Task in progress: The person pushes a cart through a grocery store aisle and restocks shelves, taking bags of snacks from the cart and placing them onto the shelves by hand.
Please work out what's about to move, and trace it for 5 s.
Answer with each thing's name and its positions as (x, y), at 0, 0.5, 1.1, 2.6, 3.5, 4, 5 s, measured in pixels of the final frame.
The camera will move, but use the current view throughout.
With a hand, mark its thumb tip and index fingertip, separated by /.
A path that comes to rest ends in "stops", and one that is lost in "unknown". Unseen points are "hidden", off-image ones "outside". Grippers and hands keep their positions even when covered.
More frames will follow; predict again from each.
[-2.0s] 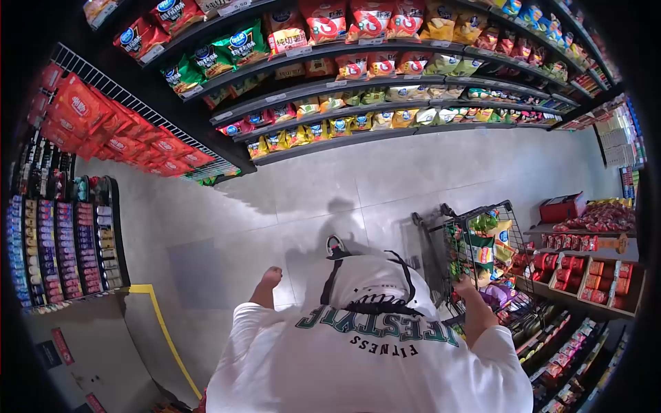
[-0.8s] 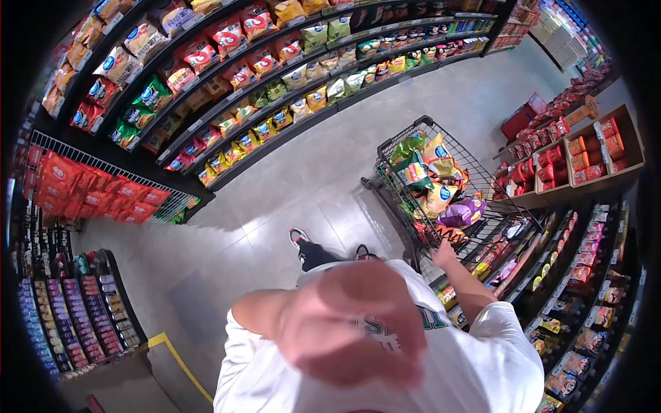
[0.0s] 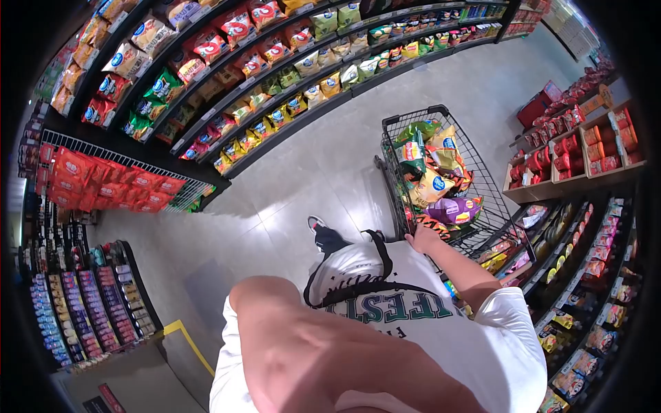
left hand: outside (429, 373)/(453, 356) (461, 374)/(491, 396) (440, 367)/outside (447, 360)/(442, 388) (458, 361)/(469, 382) (482, 411)/(520, 395)
right hand: (406, 236)/(423, 228) (408, 243)/(423, 231) (411, 243)/(424, 228) (415, 243)/(427, 225) (420, 240)/(430, 226) (422, 239)/(432, 222) (424, 237)/(433, 222)

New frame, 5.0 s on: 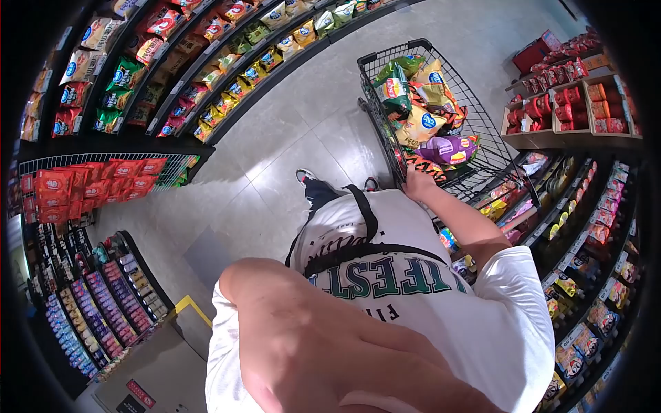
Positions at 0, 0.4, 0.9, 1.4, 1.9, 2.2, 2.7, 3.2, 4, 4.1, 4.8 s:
black wire shopping cart: (436, 122) (435, 122) (434, 125) (431, 131) (435, 130) (435, 130) (435, 130) (435, 130) (435, 130) (435, 130) (483, 100)
purple chip bag: (447, 150) (447, 150) (447, 150) (447, 150) (447, 150) (448, 149) (447, 146) (445, 118) (325, 11) outside outside
left hand: outside outside (390, 395)/(377, 387) (334, 181)/(334, 189) (316, 234)/(311, 227) (302, 230)/(303, 227) (303, 205)/(305, 202) (291, 165)/(293, 158) (310, 35)/(290, 6) (318, 21)/outside outside
right hand: (404, 186)/(414, 168) (403, 187)/(414, 170) (402, 193)/(412, 178) (400, 203)/(411, 188) (413, 187)/(419, 188) (435, 162)/(443, 167) (444, 154)/(451, 147) (456, 126)/(459, 124) (292, 20)/(296, 15) (302, 7)/(306, 5) (420, 15)/(431, 15)

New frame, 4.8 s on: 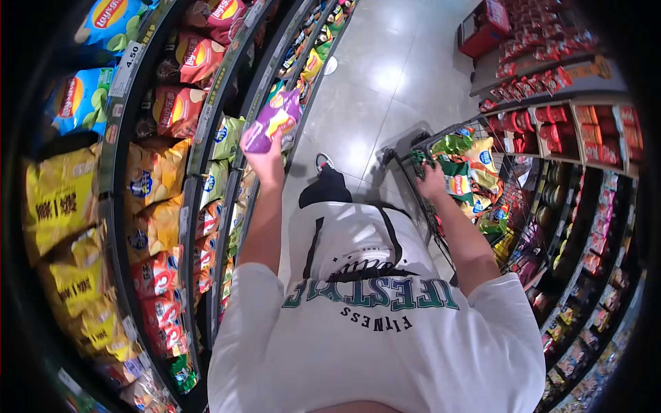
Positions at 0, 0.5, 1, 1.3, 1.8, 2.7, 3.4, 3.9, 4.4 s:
black wire shopping cart: (477, 191) (481, 186) (479, 181) (477, 180) (477, 181) (481, 189) (480, 172) stops
purple chip bag: (272, 121) (252, 86) (245, 79) (249, 74) (246, 85) stops
dark green and white chip bag: (456, 179) (456, 179) (456, 179) (456, 179) (456, 179) (456, 179) (449, 146) (435, 70) (282, 33)
left hand: (279, 131)/(253, 127) (254, 97)/(237, 97) (240, 84)/(237, 87) (243, 78)/(242, 85) (235, 88)/(239, 100) (310, 124)/(312, 129) (381, 127)/(379, 122) (345, 107)/(338, 96) (299, 50)/(282, 47)
right hand: (417, 180)/(425, 166) (421, 159)/(430, 154) (420, 163)/(428, 157) (419, 164)/(426, 155) (421, 164)/(428, 157) (414, 157)/(421, 152) (459, 165)/(472, 150) (460, 74)/(451, 56) (307, 18)/(286, 14)

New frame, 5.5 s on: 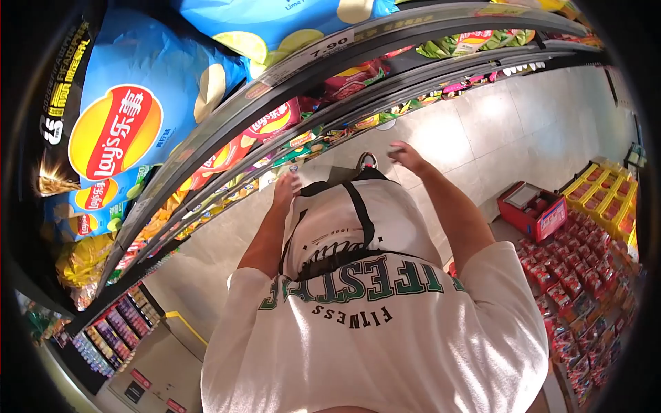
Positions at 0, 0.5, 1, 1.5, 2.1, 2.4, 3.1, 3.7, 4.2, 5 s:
black wire shopping cart: (385, 312) (385, 312) (383, 308) (385, 295) (418, 289) (435, 270) (449, 239) (452, 229) (455, 223) (454, 213)
left hand: (289, 174)/(294, 171) (292, 207)/(293, 208) (275, 221)/(277, 221) (272, 220)/(271, 221) (307, 198)/(307, 194) (339, 189)/(340, 186) (337, 188)/(340, 184) (310, 208)/(314, 205) (307, 206)/(309, 201) (456, 210)/(464, 202)
right hand: (387, 154)/(388, 143) (401, 249)/(407, 245) (345, 282)/(361, 279) (349, 276)/(364, 272) (396, 252)/(410, 247) (413, 231)/(425, 222) (416, 205)/(420, 193) (412, 218)/(428, 207) (450, 263)/(456, 263) (487, 303)/(501, 313)

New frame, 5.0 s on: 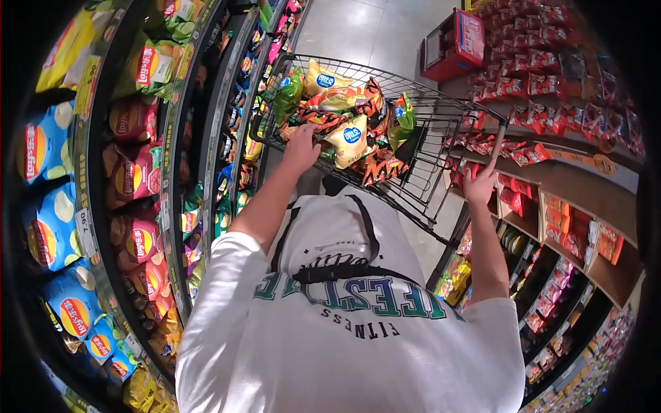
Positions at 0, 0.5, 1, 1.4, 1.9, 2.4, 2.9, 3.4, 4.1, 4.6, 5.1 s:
black wire shopping cart: (372, 129) (371, 120) (377, 119) (377, 120) (376, 118) (376, 116) (373, 114) (381, 113) stops
pale yellow chip bag with blue logo: (348, 140) (348, 140) (348, 140) (348, 140) (348, 140) (355, 139) (356, 139) (347, 131) (279, 115) (261, 123) (243, 134)
left hand: (317, 141)/(315, 127) (336, 145)/(333, 130) (316, 120)/(316, 110) (320, 118)/(320, 107) (342, 136)/(337, 122) (359, 143)/(346, 116) (356, 145)/(349, 117) (345, 132)/(336, 107) (276, 129)/(260, 108) (257, 141)/(244, 124) (239, 153)/(233, 144)
right hand: (468, 168)/(495, 160) (477, 148)/(491, 142) (481, 145)/(489, 143) (480, 145)/(488, 142) (481, 143)/(488, 140) (479, 137)/(487, 134) (481, 139)/(487, 136) (482, 140)/(489, 138) (483, 134)/(489, 133) (483, 136)/(490, 135) (482, 142)/(487, 142)

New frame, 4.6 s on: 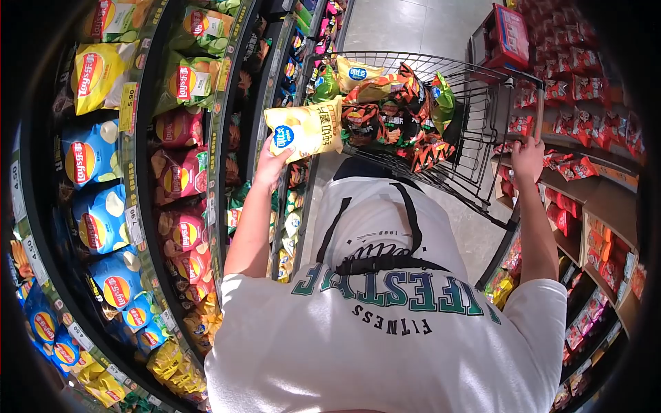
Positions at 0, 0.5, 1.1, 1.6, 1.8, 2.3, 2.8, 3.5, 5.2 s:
black wire shopping cart: (421, 124) (417, 122) (412, 121) (412, 119) (414, 117) (415, 124) (415, 134) (401, 216) (394, 327)
pale yellow chip bag with blue logo: (304, 129) (286, 139) (263, 152) (259, 159) (271, 162) (287, 173) (302, 214) (332, 321) (402, 380)
left hand: (293, 149)/(282, 132) (278, 159)/(273, 150) (260, 168)/(248, 159) (258, 177)/(238, 166) (268, 180)/(251, 168) (285, 191)/(265, 179) (303, 236)/(280, 228) (336, 333)/(331, 330) (407, 388)/(405, 387)
right hand: (520, 141)/(527, 141) (520, 148)/(525, 149) (519, 148)/(525, 147) (521, 140)/(526, 141) (524, 138)/(529, 138) (523, 147)/(529, 146) (518, 181)/(523, 177) (453, 264)/(451, 248) (382, 332)/(380, 325)

